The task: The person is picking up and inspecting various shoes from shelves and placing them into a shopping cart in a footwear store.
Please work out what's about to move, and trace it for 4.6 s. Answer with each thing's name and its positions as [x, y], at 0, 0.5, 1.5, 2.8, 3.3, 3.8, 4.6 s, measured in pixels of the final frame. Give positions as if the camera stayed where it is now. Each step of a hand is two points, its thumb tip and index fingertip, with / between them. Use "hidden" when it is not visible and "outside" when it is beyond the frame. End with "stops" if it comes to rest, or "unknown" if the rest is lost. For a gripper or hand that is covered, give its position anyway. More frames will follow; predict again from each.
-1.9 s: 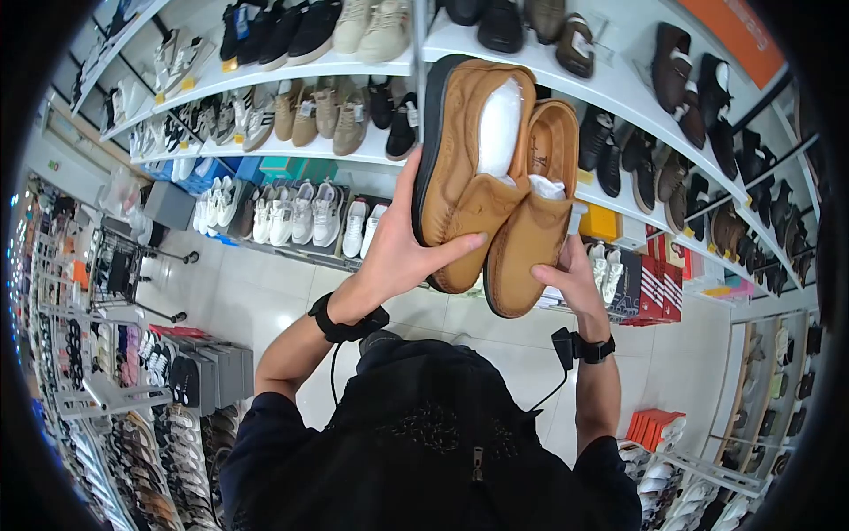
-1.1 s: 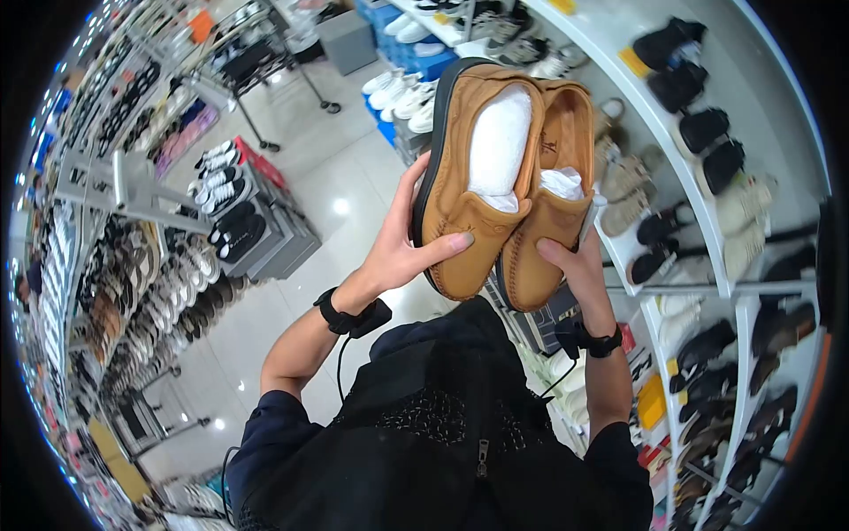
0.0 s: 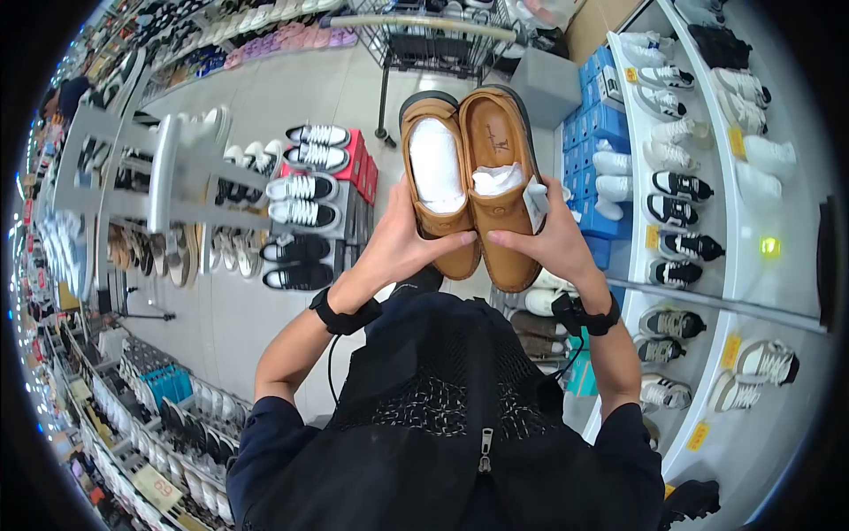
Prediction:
brown leather loafer: [439, 182] outside outside [461, 88] stops
brown leather loafer: [503, 186] outside outside [503, 94] stops
wire shopping cart: [431, 33] [431, 33] [431, 33] outside [444, 8] [455, 54] [477, 196]
left hand: [469, 242]/[428, 170] [453, 6]/outside [456, 4]/outside [390, 9]/[384, 17] [401, 33]/[391, 43] [405, 97]/[391, 106] [413, 290]/[392, 295]
right hand: [493, 239]/[533, 176] [489, 12]/outside outside [464, 16]/[471, 34] [470, 42]/[481, 53] [483, 115]/[499, 124] [496, 321]/[513, 307]

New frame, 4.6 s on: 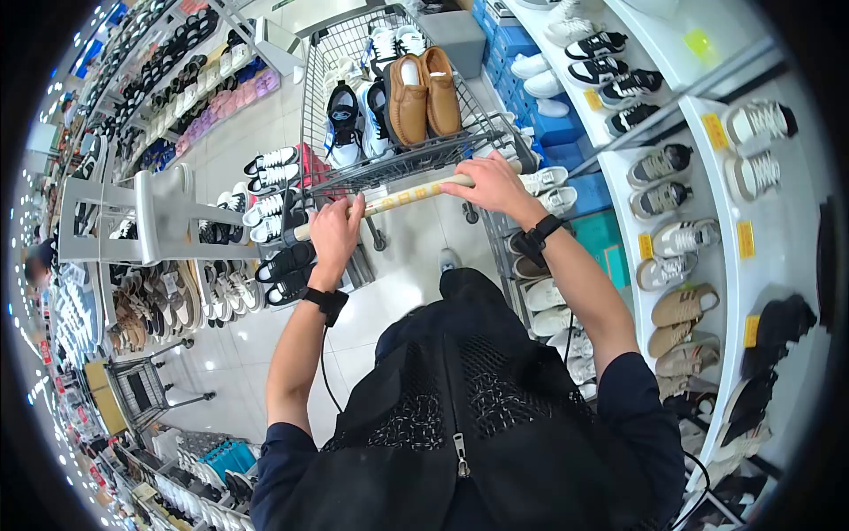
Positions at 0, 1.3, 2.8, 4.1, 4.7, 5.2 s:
wire shopping cart: [391, 113] [418, 210] [407, 180] stops
tan sneaker with brown stripes: [682, 305] [682, 305] [682, 305] [681, 340] [667, 391] [689, 431]
tan sneaker with brown stripes: [673, 336] [673, 336] [673, 336] [668, 357] [648, 409] [671, 454]
left hand: [363, 200]/[350, 217] [422, 365]/[409, 354] [659, 347]/[664, 320] [662, 354]/[658, 334] [620, 415]/[634, 387] [633, 455]/[667, 422]
right hand: [446, 190]/[463, 179] [614, 442]/[615, 431] [643, 388]/[632, 384] [650, 385]/[645, 372] [607, 449]/[624, 429] [613, 487]/[640, 469]

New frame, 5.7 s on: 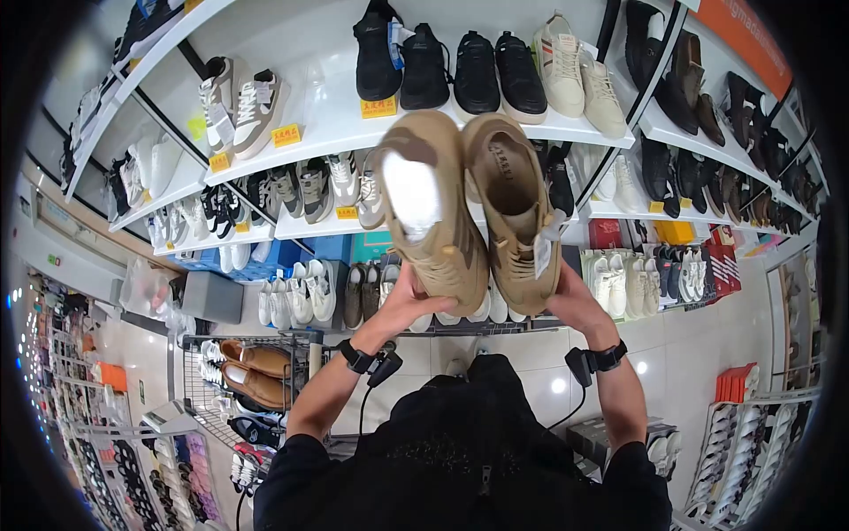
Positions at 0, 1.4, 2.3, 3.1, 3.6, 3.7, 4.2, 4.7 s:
tan sneaker with brown stripes: [431, 215] [368, 242] [372, 264] [362, 264] [351, 266] [347, 263] [354, 253] [378, 273]
tan sneaker with brown stripes: [511, 212] [466, 226] [458, 244] [437, 239] [425, 236] [425, 231] [444, 219] [490, 222]
left hand: [453, 301]/[434, 239] [413, 320]/[406, 288] [408, 335]/[377, 280] [401, 302]/[395, 280] [386, 301]/[372, 270] [384, 299]/[374, 270] [386, 297]/[378, 268] [385, 328]/[385, 275]
right hand: [548, 291]/[535, 242] [491, 317]/[508, 236] [484, 313]/[496, 241] [458, 305]/[479, 231] [451, 299]/[467, 230] [448, 297]/[466, 226] [479, 285]/[491, 218] [528, 286]/[504, 245]

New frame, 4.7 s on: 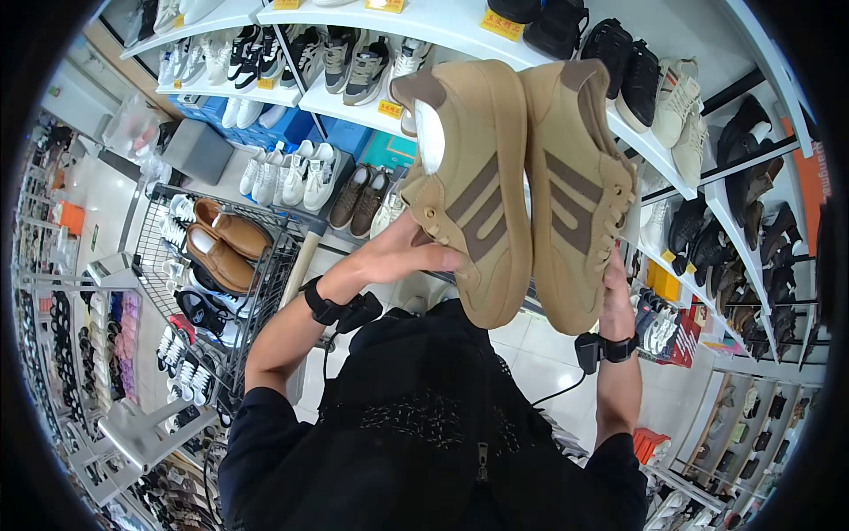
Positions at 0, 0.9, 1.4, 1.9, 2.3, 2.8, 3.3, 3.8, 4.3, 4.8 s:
tan sneaker with brown stripes: [471, 192] [457, 199] [464, 186] [501, 185] [545, 214] [512, 265] [334, 369] [143, 308] [141, 293] [140, 275]
tan sneaker with brown stripes: [577, 196] [571, 211] [570, 202] [589, 200] [619, 236] [595, 253] [378, 348] [115, 298] [130, 276] [133, 258]
left hand: [460, 260]/[465, 196] [472, 250]/[466, 186] [489, 267]/[478, 184] [504, 246]/[472, 150] [516, 244]/[504, 169] [467, 317]/[460, 250] [375, 414]/[313, 336] [157, 337]/[140, 296] [143, 285]/[144, 286] [144, 269]/[138, 277]
right hand: [595, 277]/[576, 224] [542, 287]/[542, 241] [528, 293]/[533, 238] [545, 265]/[562, 220] [571, 273]/[588, 242] [551, 302]/[572, 261] [425, 374]/[406, 315] [179, 318]/[175, 268] [134, 280]/[146, 273] [132, 263]/[145, 243]

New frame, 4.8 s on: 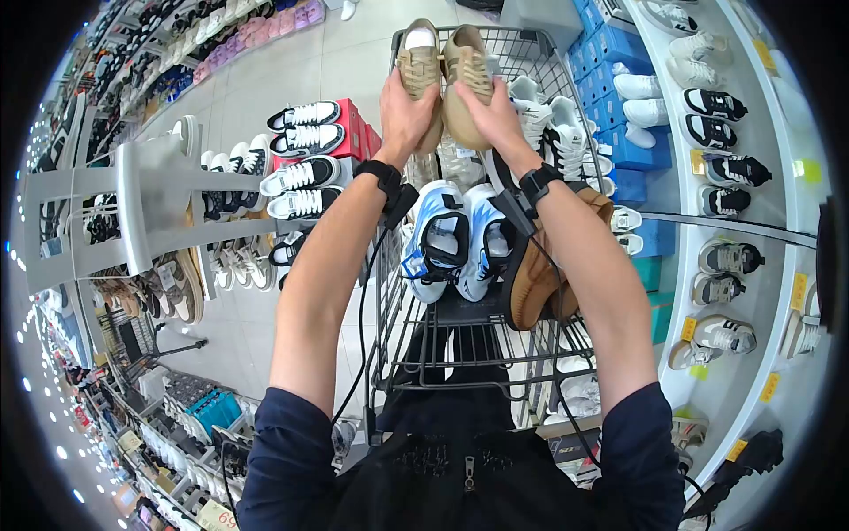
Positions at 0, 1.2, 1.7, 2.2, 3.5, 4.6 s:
wire shopping cart: [484, 232] [484, 232] [496, 242] [492, 201] [429, 9] outside
tan sneaker with brown stripes: [419, 82] outside stops
tan sneaker with brown stripes: [468, 85] outside stops
left hand: [436, 90]/[405, 72] [420, 441]/[432, 431] [482, 451]/[473, 442] [480, 412]/[470, 403] [398, 82]/[388, 87] outside
right hand: [455, 85]/[485, 79] [583, 410]/[584, 386] [551, 447]/[559, 428] [567, 392]/[569, 377] [510, 80]/[515, 83] outside

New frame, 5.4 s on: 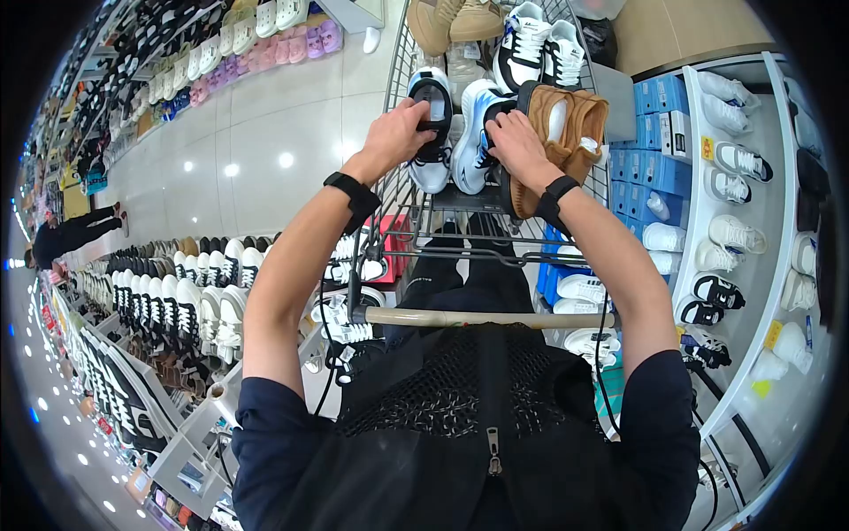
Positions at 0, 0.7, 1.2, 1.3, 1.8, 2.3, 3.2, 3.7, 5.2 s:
white, blue and black sneaker: [428, 130] [401, 115] [444, 99] [461, 105] [487, 123] [483, 131] [508, 107] [626, 192] [760, 333]
white, blue and black sneaker: [479, 135] [491, 119] [548, 170] [553, 157] [541, 151] [538, 152] [571, 152] [659, 260] [718, 374]
left hand: [432, 136]/[421, 121] [351, 128]/[345, 106] [423, 99]/[425, 71] [460, 93]/[461, 74] [555, 126]/[538, 92] [539, 140]/[513, 99] [564, 149]/[546, 135] [677, 413]/[714, 360] [751, 431]/[770, 400]
right hand: [495, 148]/[492, 132] [493, 140]/[500, 129] [613, 159]/[611, 158] [612, 166]/[611, 162] [576, 192]/[591, 161] [546, 194]/[552, 157] [630, 228]/[633, 212] [695, 411]/[703, 385] [730, 443]/[717, 436]

